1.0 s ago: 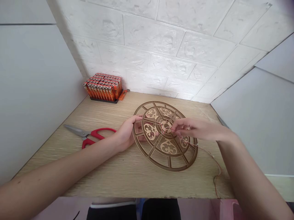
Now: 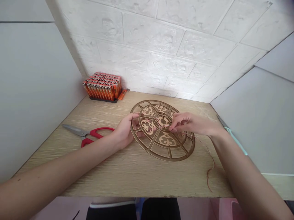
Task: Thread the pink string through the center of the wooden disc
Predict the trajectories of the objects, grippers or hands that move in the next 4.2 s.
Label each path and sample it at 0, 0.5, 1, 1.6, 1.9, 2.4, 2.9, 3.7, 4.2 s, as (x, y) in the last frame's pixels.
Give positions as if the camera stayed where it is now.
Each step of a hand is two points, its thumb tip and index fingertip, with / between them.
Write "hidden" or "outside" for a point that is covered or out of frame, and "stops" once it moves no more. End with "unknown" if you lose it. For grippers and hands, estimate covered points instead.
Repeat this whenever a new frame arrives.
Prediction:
pink string: (205, 145) (203, 143) (202, 142) (202, 141) (202, 142) (202, 143) (204, 145) (199, 141) (201, 145)

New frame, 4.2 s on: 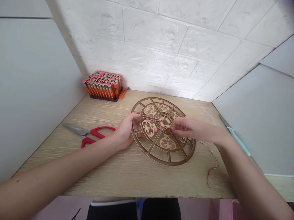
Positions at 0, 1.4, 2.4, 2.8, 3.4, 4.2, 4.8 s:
carved wooden disc: (165, 122) (164, 122) (162, 119) (162, 120) (161, 125) stops
pink string: (204, 145) (209, 149) (200, 142) (197, 136) (188, 131) (179, 133) (172, 129)
left hand: (142, 117)/(145, 115) (142, 118)/(145, 114) (138, 114)/(144, 110) (138, 112)/(144, 111) (141, 114)/(135, 116) (137, 111)/(129, 113) (148, 127)/(155, 123)
right hand: (176, 131)/(175, 135) (174, 132)/(178, 135) (189, 135)/(194, 134) (194, 134)/(191, 134) (182, 124)/(178, 126) (180, 119)/(174, 119) (176, 128)/(177, 132)

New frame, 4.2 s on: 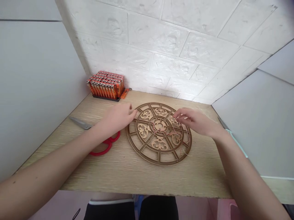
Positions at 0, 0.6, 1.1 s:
pink string: (179, 133) (172, 129) (162, 126)
left hand: (139, 111)/(131, 113) (149, 127)/(156, 123) (152, 133)/(156, 130)
right hand: (180, 119)/(174, 119) (175, 129)/(176, 132) (166, 124)/(167, 127)

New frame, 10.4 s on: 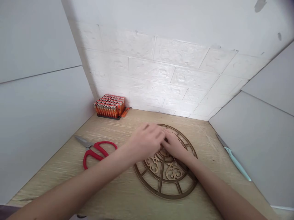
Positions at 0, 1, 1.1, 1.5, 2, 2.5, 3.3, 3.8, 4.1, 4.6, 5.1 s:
carved wooden disc: (166, 153) (166, 153) (166, 153) (165, 150) (166, 153) (162, 142) (162, 140) (162, 139) (162, 140) (163, 140) (164, 141)
pink string: hidden hidden hidden hidden hidden hidden (171, 139) (170, 136) (169, 135) (169, 133) (174, 129)
left hand: (161, 141)/(162, 138) (141, 126)/(141, 124) (140, 126)/(141, 124) (140, 125)/(141, 122) (148, 133)/(152, 130) (145, 124)/(149, 121) (143, 125)/(147, 123) (143, 125)/(146, 120) (144, 126)/(146, 121) stops

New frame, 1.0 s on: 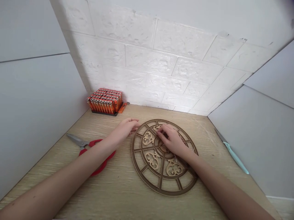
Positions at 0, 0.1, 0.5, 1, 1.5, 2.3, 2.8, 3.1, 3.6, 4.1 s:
carved wooden disc: (164, 147) (164, 147) (165, 146) (167, 150) (162, 138) (161, 137) (161, 136) (162, 136) (163, 137) (164, 138)
pink string: hidden hidden hidden hidden hidden (171, 135) (170, 132) (169, 131) (169, 130) (175, 125)
left hand: (139, 123)/(139, 120) (139, 122)/(139, 120) (138, 121)/(139, 118) (148, 130)/(151, 127) (144, 120)/(148, 117) (142, 121)/(146, 119) (142, 121)/(144, 116) (143, 122)/(145, 117) (143, 123)/(145, 116) (144, 124)/(146, 118)
right hand: (159, 132)/(159, 135) (159, 132)/(159, 134) (159, 131)/(159, 133) (160, 133)/(158, 135) (160, 137)/(158, 139) (173, 119)/(173, 120) (168, 125)/(170, 127) (167, 126)/(168, 126) (168, 124)/(169, 125) (181, 116)/(183, 117)

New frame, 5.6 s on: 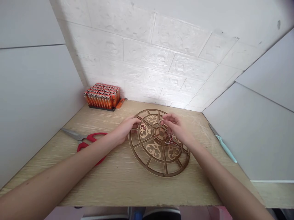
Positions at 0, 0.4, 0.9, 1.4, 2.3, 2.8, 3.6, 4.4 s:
carved wooden disc: (161, 133) (161, 135) (161, 136) (164, 138) (166, 139) (166, 139) (166, 139) (162, 136)
pink string: (169, 132) (158, 128) (153, 125) (151, 120) (148, 123) (148, 119) (158, 123) (154, 134)
left hand: (142, 122)/(144, 121) (142, 121)/(141, 116) (146, 122)/(141, 111) (151, 123)/(151, 123) (150, 126)/(150, 127) (152, 127)/(152, 129) (152, 125)/(150, 129) (144, 124)/(141, 118)
right hand: (164, 121)/(163, 118) (165, 125)/(160, 113) (158, 130)/(155, 116) (155, 131)/(152, 124) (155, 133)/(147, 125) (154, 129)/(151, 128) (166, 118)/(166, 120) (157, 135)/(156, 137)

